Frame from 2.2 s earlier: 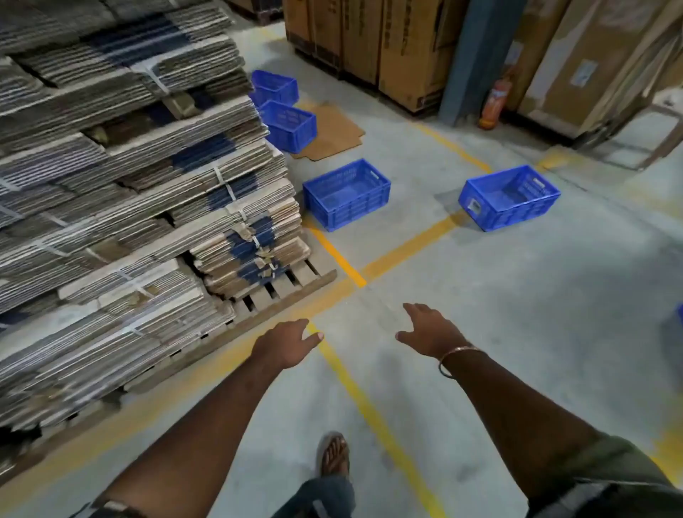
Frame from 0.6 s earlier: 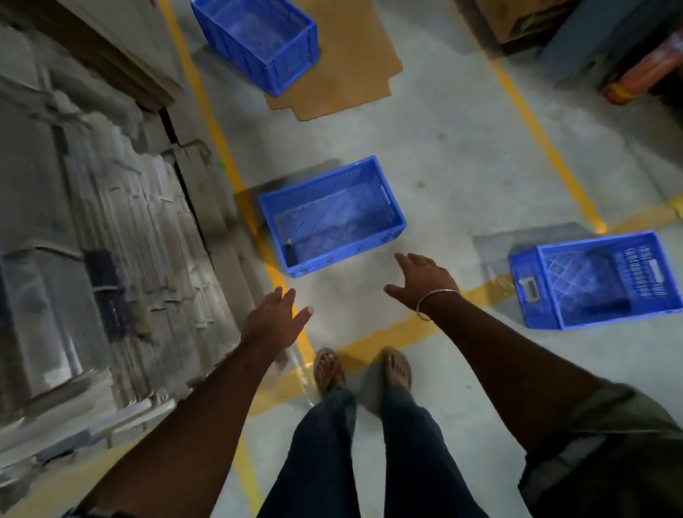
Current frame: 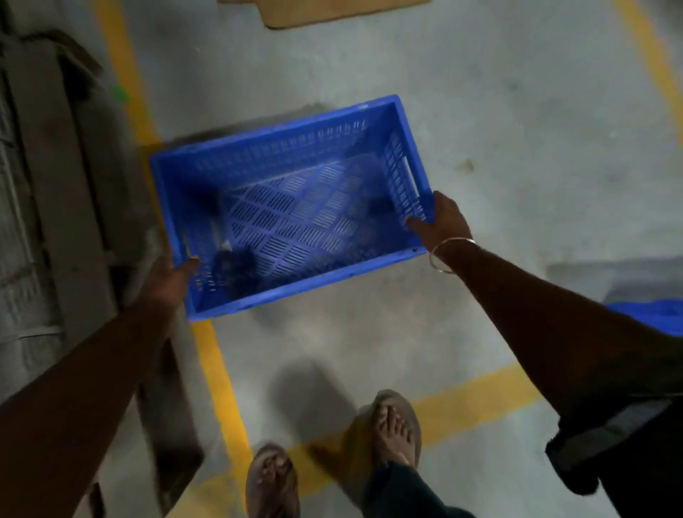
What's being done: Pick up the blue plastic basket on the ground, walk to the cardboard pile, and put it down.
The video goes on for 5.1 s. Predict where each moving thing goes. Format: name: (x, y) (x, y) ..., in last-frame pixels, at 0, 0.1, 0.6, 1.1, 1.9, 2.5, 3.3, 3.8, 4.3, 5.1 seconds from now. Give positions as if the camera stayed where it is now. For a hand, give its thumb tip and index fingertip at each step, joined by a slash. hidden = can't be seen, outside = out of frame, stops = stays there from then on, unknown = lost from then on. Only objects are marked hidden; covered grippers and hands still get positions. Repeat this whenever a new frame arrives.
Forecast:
blue plastic basket: (293, 208) (294, 208) (312, 240) (327, 319) hidden hidden hidden hidden hidden hidden
left hand: (202, 255)/(188, 264) (196, 245)/(191, 260) (185, 258)/(191, 277) (104, 376)/(101, 381) unknown
right hand: (404, 220)/(429, 202) (405, 202)/(423, 195) (427, 217)/(429, 221) (581, 263)/(589, 258) unknown

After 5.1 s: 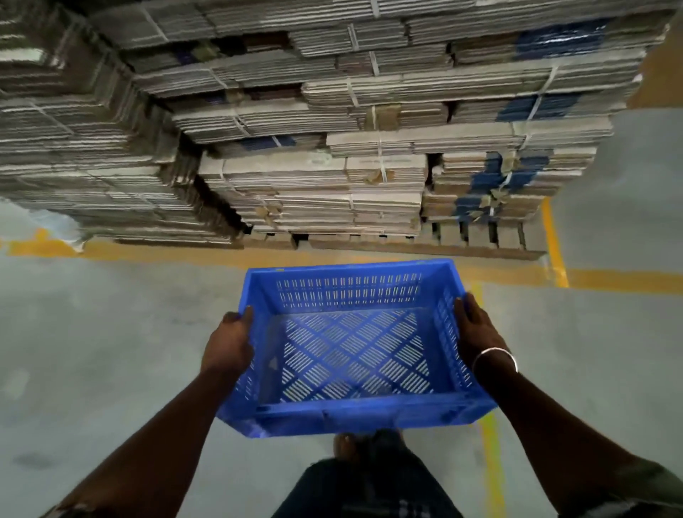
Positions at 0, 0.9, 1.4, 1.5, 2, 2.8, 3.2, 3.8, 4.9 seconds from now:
blue plastic basket: (355, 348) (207, 292) (192, 291) (174, 287) (184, 288) (206, 285) (198, 283) stops
left hand: (246, 350)/(248, 312) (124, 288)/(136, 265) (111, 286)/(119, 269) (107, 287)/(116, 270) (134, 285)/(139, 274) (163, 283)/(165, 278) (157, 288)/(160, 282) (142, 305)/(142, 303) (151, 314)/(157, 302)
right hand: (465, 333)/(461, 300) (281, 296)/(288, 277) unknown

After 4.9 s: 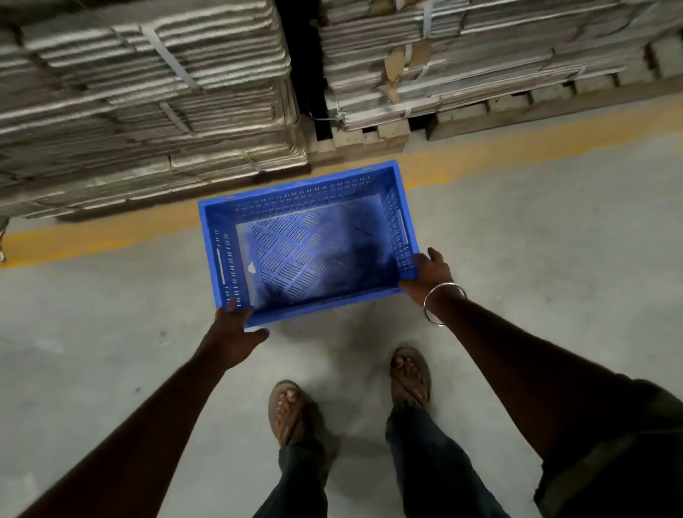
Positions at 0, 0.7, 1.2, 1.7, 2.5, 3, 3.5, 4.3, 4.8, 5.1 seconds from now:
blue plastic basket: (309, 242) (341, 259) stops

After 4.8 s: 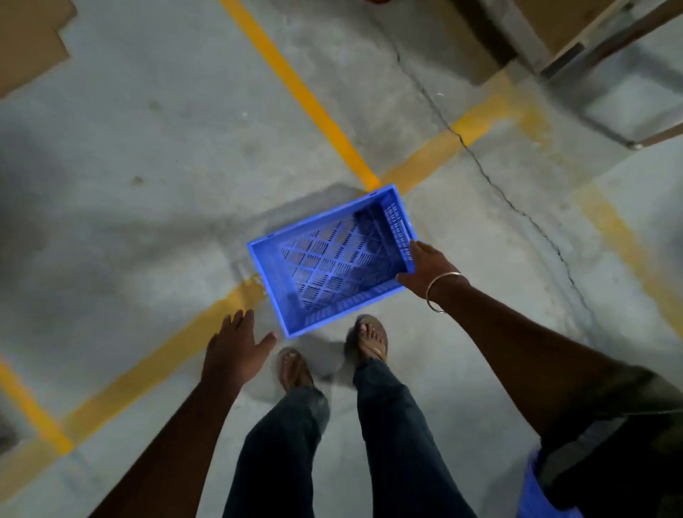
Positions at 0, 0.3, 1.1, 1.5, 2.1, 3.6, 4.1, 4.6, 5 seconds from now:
blue plastic basket: (334, 260) (334, 260) (334, 266) (318, 283) (245, 438) outside outside outside outside
left hand: (273, 333)/(246, 308) (290, 318)/(265, 297) (276, 304)/(268, 278) (235, 338)/(220, 300) outside outside outside outside outside
right hand: (399, 276)/(415, 241) (403, 267)/(415, 233) (413, 246)/(403, 224) (422, 248)/(411, 220) (466, 327)/(431, 252) outside outside outside outside

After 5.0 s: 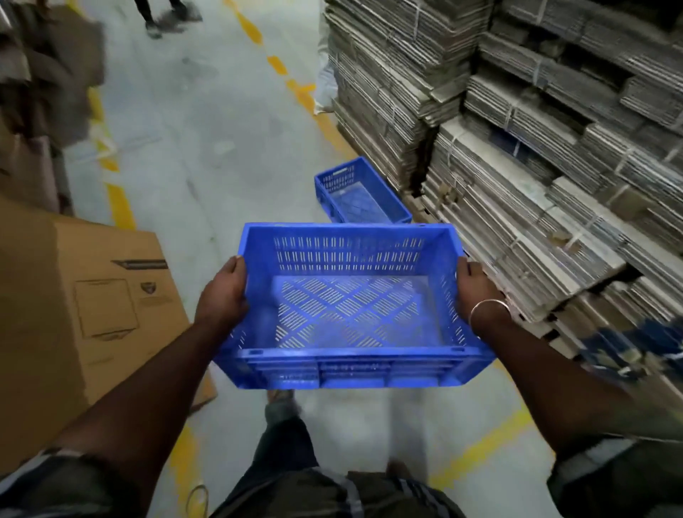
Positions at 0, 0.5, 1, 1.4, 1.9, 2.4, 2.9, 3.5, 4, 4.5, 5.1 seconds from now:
blue plastic basket: (352, 305) (323, 214) (335, 179) (331, 171) (354, 187) (363, 191) (363, 193) (362, 190) (365, 180) (357, 183) (357, 183)
left hand: (235, 302)/(240, 278) (236, 148)/(252, 134) (284, 106)/(303, 99) (295, 106)/(315, 99) (328, 132)/(344, 125) (335, 143)/(351, 135) (331, 145)/(332, 142) (329, 146)/(336, 140) (327, 142)/(338, 134) (320, 89)/(332, 93) (335, 94)/(361, 98)
right hand: (464, 295)/(466, 262) (399, 215)/(416, 194) (383, 183)/(403, 172) (358, 179)/(380, 170) (380, 197)/(396, 190) (386, 203)/(404, 193) (382, 209)/(394, 210) (378, 206)/(397, 208) (368, 194)/(390, 193) (354, 141)/(379, 142) (343, 153)/(371, 168)

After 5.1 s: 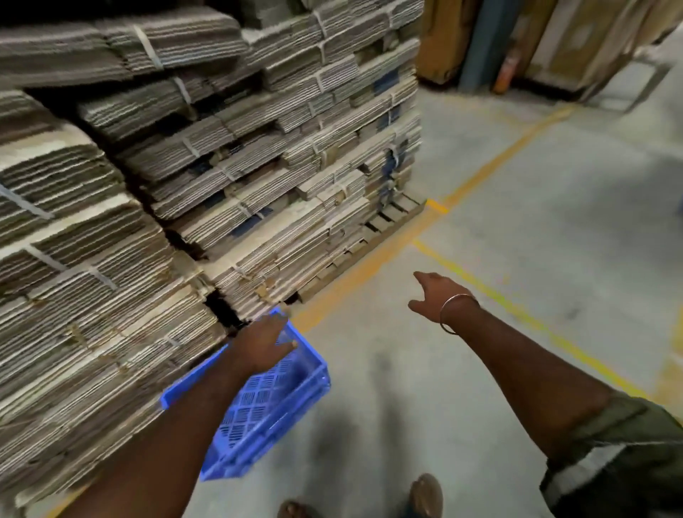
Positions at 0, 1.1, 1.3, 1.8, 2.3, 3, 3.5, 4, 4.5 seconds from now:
left hand: (297, 343)/(284, 317) (561, 190)/(542, 179) (567, 176)/(550, 169) (579, 150)/(565, 146) (534, 116)/(517, 117) (489, 72)/(473, 81) (455, 56)/(442, 65) (415, 45)/(405, 57) (388, 34)/(382, 43)
right hand: (409, 304)/(416, 275) (664, 221)/(680, 207) (679, 206)/outside (682, 177)/outside (613, 118)/(616, 112) (533, 67)/(532, 63) (494, 46)/(491, 44) (445, 28)/(441, 28) (403, 17)/(398, 17)

